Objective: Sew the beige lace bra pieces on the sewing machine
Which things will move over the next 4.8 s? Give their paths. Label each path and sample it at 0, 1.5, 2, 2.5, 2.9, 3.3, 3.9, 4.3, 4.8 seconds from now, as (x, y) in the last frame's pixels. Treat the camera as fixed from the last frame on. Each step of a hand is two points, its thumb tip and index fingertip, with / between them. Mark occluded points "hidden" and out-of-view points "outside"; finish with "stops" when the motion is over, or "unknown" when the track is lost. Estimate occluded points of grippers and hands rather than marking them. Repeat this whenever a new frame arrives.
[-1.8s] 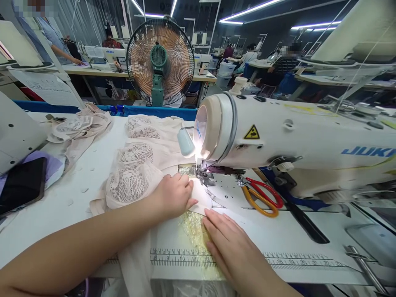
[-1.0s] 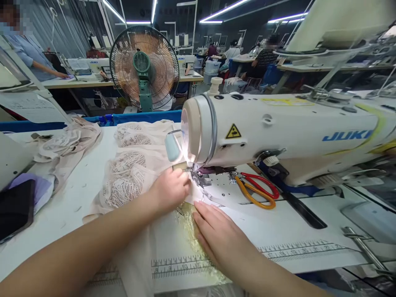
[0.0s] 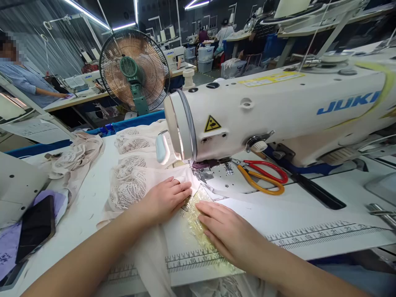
beige lace bra: (142, 202) hidden (144, 217) (139, 214) (145, 197) (153, 200) (148, 191) (146, 189) (146, 188)

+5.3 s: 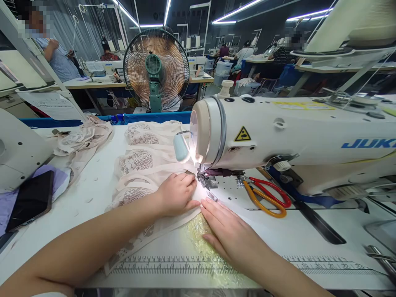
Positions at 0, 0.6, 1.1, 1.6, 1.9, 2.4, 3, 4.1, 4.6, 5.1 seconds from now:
beige lace bra: (150, 181) (150, 181) (150, 180) (148, 178) (147, 179) (147, 181) (147, 176) (154, 156) (151, 160) (146, 159)
left hand: (200, 204)/(196, 184) (198, 203)/(194, 187) (199, 205)/(198, 189) (199, 202)/(198, 186) (197, 200)/(197, 185) (196, 206)/(196, 201) (191, 190)/(199, 189) (141, 190)/(141, 175) (136, 190)/(138, 175) (129, 190)/(137, 183)
right hand: (207, 231)/(199, 208) (207, 230)/(200, 208) (208, 231)/(201, 209) (207, 229)/(201, 207) (207, 228)/(200, 207) (204, 222)/(197, 203) (204, 224)/(198, 204) unknown

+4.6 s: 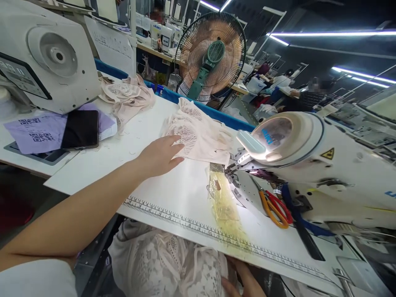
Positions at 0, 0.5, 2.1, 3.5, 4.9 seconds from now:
beige lace bra: (195, 139) (199, 136) (222, 129) stops
beige lace bra: (176, 266) (176, 266) (191, 173) (188, 162) (192, 159)
left hand: (180, 158)/(182, 146) (184, 156)/(186, 153) (188, 153)/(201, 144) (224, 186)/(223, 174) (219, 187)/(222, 182)
right hand: (224, 272)/(222, 251) (222, 280)/(220, 256) (223, 183)/(215, 185) (235, 217)/(225, 205) (234, 213)/(226, 203)

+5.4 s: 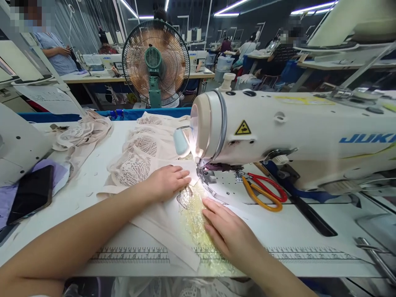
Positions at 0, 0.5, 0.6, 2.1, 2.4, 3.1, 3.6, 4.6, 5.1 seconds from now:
beige lace bra: (144, 180) (144, 174) (141, 175) (153, 182) (150, 183) (149, 171) stops
left hand: (184, 186)/(191, 180) (178, 177)/(184, 171) (171, 175)/(179, 170) (188, 168)/(186, 169) unknown
right hand: (209, 223)/(201, 213) (192, 244)/(182, 228) (184, 249)/(176, 238) (185, 221)/(180, 206) (184, 218)/(177, 204) (199, 227)/(189, 209) (201, 223)/(193, 206) (206, 218)/(197, 206) (207, 217)/(198, 206)

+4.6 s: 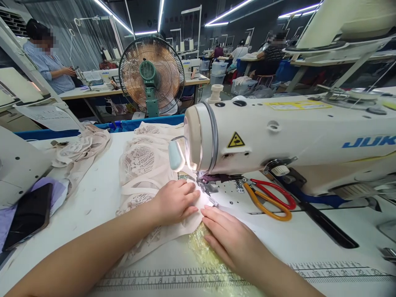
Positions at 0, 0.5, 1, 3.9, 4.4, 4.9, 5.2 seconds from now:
beige lace bra: (147, 183) (147, 182) (146, 181) (145, 160) stops
beige lace bra: hidden hidden hidden outside outside (131, 214) (125, 216)
right hand: (210, 233)/(200, 220) (210, 232)/(200, 220) (210, 229)/(200, 216) outside unknown

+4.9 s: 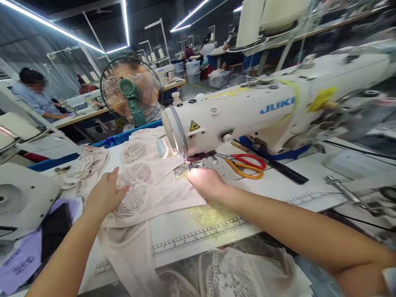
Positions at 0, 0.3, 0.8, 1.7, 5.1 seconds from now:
left hand: (127, 182)/(125, 168) (182, 192)/(185, 187) (194, 188)/(191, 180) (191, 187)/(194, 183) unknown
right hand: (185, 185)/(187, 181) (197, 181)/(193, 183) (213, 208)/(207, 205) (203, 203)/(198, 193) unknown

